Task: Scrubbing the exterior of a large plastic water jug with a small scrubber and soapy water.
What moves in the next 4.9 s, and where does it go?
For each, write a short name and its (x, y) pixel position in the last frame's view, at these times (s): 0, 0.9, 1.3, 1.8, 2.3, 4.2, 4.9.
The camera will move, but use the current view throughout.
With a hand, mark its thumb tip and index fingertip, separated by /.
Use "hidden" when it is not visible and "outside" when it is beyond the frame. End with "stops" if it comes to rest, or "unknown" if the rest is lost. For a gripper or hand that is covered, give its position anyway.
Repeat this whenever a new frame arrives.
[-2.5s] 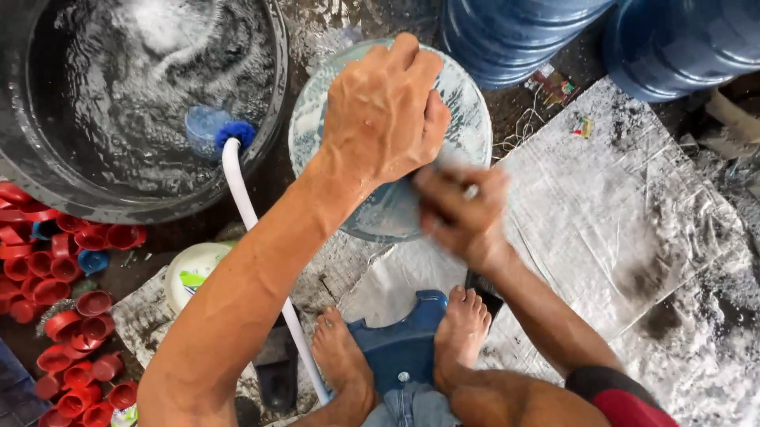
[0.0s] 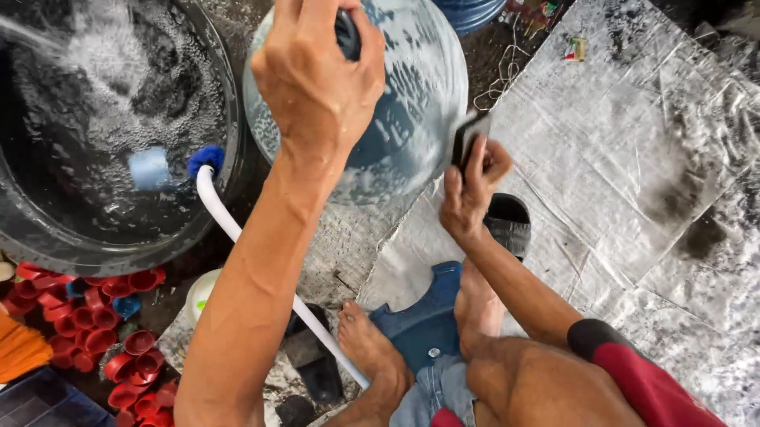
large translucent blue water jug: (362, 95) (380, 90) (394, 79) (396, 85) (382, 86) hidden (294, 132)
small black scrub brush with white bristles: (470, 140) (406, 139) (490, 77) (494, 43) (466, 95) (386, 171) (385, 196)
left hand: (345, 13)/(345, 14) outside/(343, 3) outside outside (344, 6)/(345, 9) unknown
right hand: (448, 182)/(465, 152) (422, 162)/(423, 139) (489, 105)/(509, 74) (506, 64)/(515, 35) (466, 130)/(485, 86) (390, 188)/(374, 164) (386, 206)/(362, 127)

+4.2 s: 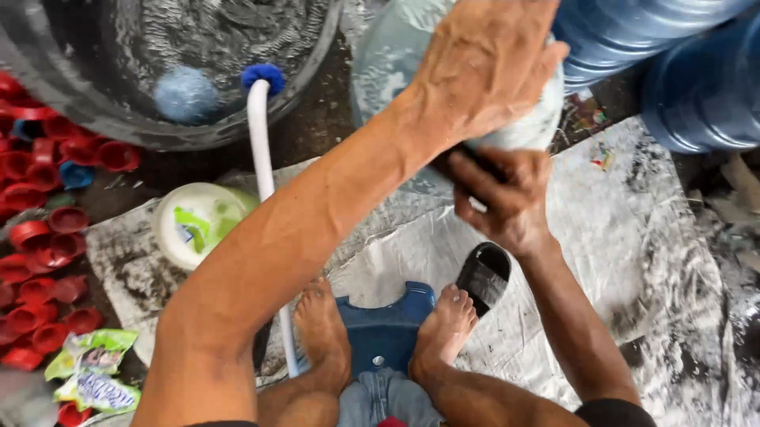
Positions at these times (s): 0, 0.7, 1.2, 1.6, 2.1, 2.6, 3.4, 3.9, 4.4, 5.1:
large translucent blue water jug: hidden (417, 91) (414, 101) (418, 105) (417, 110) (412, 121) (410, 113) (408, 116) (405, 123) (408, 127)
small black scrub brush with white bristles: (469, 170) (468, 190) (435, 173) (422, 168) (381, 130) (394, 20) (344, 163) (359, 188) (356, 192) (385, 231)
right hand: (462, 186)/(463, 159) (458, 200)/(500, 118) (454, 17)/outside (470, 59)/(462, 27) (453, 59)/(463, 26) (471, 50)/(468, 51) (470, 52)/(470, 53) (473, 52)/(473, 51) (468, 58)/(470, 56) (465, 59)/(465, 55)

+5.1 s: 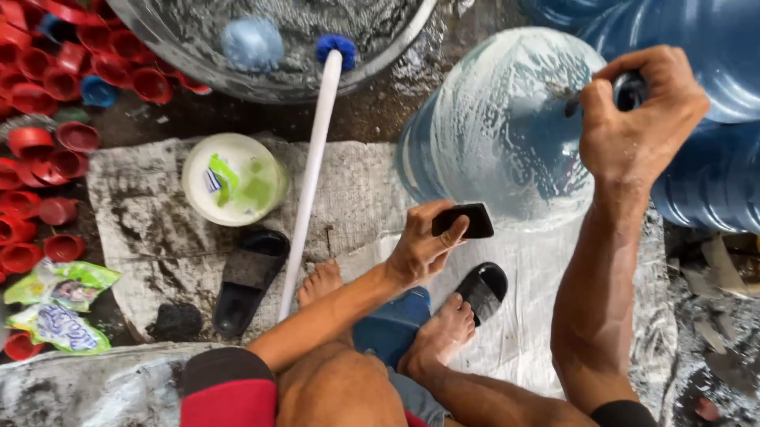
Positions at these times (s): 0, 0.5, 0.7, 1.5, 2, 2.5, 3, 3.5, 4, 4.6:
large translucent blue water jug: (511, 130) (518, 163) (520, 160) (512, 159) (517, 155) (540, 152) (543, 153) (527, 157) stops
small black scrub brush with white bristles: (464, 221) (455, 216) (462, 90) (429, 187) (441, 193) (458, 120) (506, 157) (525, 188) (520, 232) (438, 139)
left hand: (459, 210)/(458, 217) (454, 218)/(454, 202) (454, 120)/(462, 84) (430, 198)/(427, 177) (443, 208)/(438, 176) (451, 140)/(472, 104) (490, 166)/(517, 157) (488, 180)/(536, 169) (504, 228)/(527, 220) (438, 174)/(428, 146)
right hand: (602, 84)/(602, 81) (606, 153)/(595, 141) (604, 152)/(595, 140) (605, 156)/(601, 144) (599, 157)/(600, 146) (597, 159)/(598, 151) (604, 161)/(599, 143) (604, 164)/(600, 147) (602, 163)/(599, 148) (606, 159)/(600, 141)

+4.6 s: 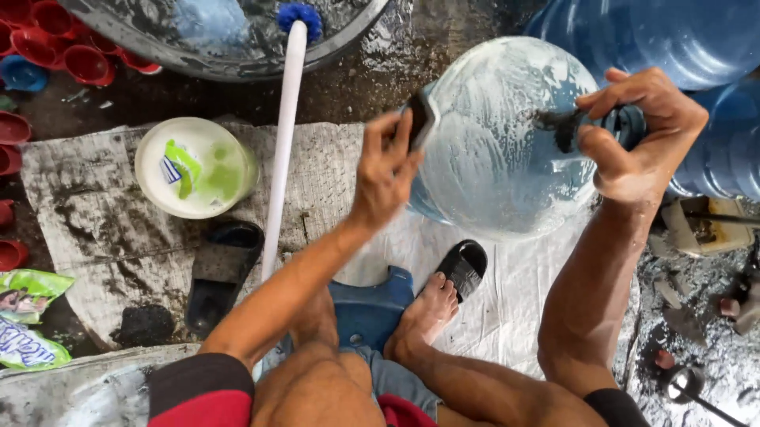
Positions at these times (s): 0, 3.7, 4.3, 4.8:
large translucent blue water jug: (511, 138) hidden (529, 95) (527, 98)
small black scrub brush with white bristles: (419, 120) (430, 137) (446, 163) (440, 129)
left hand: (421, 158)/(409, 128) (439, 152)/(414, 114) (455, 170)/(429, 137) (447, 146)/(435, 121)

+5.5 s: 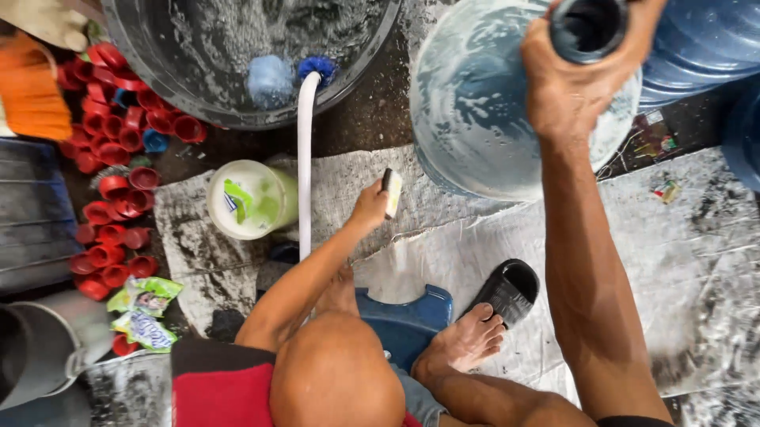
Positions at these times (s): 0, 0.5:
large translucent blue water jug: (517, 95) (587, 90)
small black scrub brush with white bristles: (391, 191) (376, 212)

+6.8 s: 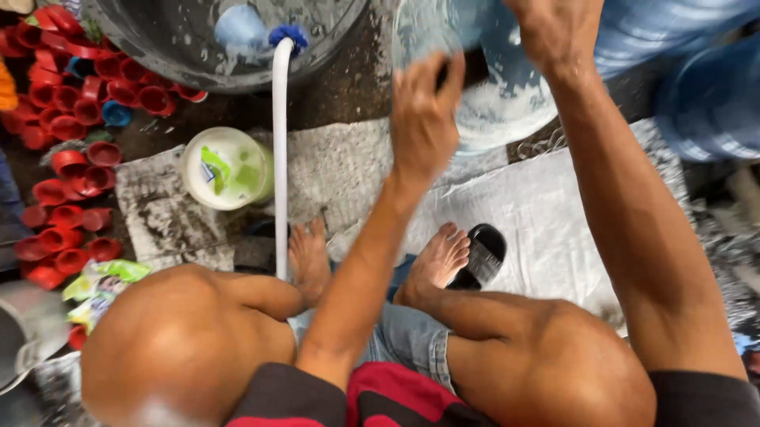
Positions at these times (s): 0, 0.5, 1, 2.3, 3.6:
large translucent blue water jug: hidden (432, 41) (423, 42) (448, 87) (439, 87)
small black scrub brush with white bristles: (465, 68) (377, 75) (391, 98) (395, 135) (388, 135)
left hand: (441, 88)/(463, 45) (385, 92)/(369, 72) (394, 110)/(387, 101) (392, 137)/(398, 144) (387, 138)/(379, 134)

